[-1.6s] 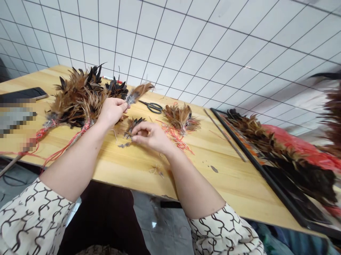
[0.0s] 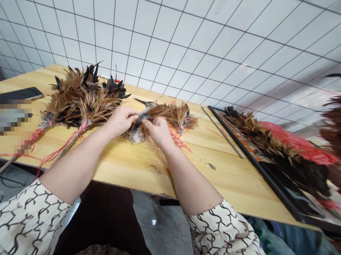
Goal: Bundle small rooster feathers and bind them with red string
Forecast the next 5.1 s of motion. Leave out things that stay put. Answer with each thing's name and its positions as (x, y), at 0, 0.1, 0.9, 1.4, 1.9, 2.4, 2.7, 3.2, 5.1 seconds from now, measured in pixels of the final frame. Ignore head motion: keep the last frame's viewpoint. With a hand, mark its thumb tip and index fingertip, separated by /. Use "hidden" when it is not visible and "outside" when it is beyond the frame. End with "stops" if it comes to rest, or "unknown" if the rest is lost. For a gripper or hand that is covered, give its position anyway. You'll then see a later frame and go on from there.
small brown feather bunch with grey downy base: (151, 111) (151, 111) (135, 96) (137, 97) (145, 102) (146, 109) (149, 112) (147, 110) (158, 114)
left hand: (138, 117)/(136, 123) (137, 118)/(136, 123) (125, 108)/(127, 112) (129, 110)/(131, 113) (139, 115)/(140, 119) (138, 118)/(139, 122) (139, 120)/(140, 125) (133, 116)/(132, 122) (144, 118)/(141, 126)
right hand: (138, 119)/(149, 127) (139, 120)/(147, 126) (157, 138)/(158, 137) (158, 133)/(158, 133) (140, 127)/(145, 126) (143, 122)/(147, 123) (145, 121)/(148, 122) (141, 125)/(141, 126) (141, 121)/(144, 125)

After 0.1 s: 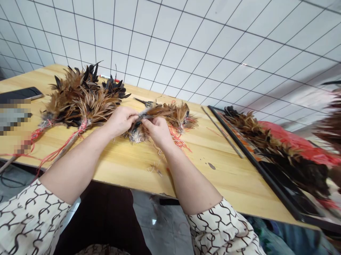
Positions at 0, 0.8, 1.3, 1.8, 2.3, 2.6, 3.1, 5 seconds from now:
small brown feather bunch with grey downy base: (151, 111) (135, 96) (137, 97) (145, 102) (146, 108) (149, 111) (147, 109) (158, 114)
left hand: (137, 118)/(136, 123) (125, 108)/(127, 112) (129, 110)/(131, 113) (139, 114)/(140, 119) (138, 117)/(139, 122) (139, 120)/(140, 124) (133, 116)/(132, 122) (144, 118)/(141, 125)
right hand: (138, 119)/(147, 126) (157, 137)/(158, 137) (158, 133)/(158, 133) (140, 126)/(145, 125) (143, 122)/(147, 123) (145, 120)/(148, 122) (141, 125)/(141, 126) (141, 121)/(144, 125)

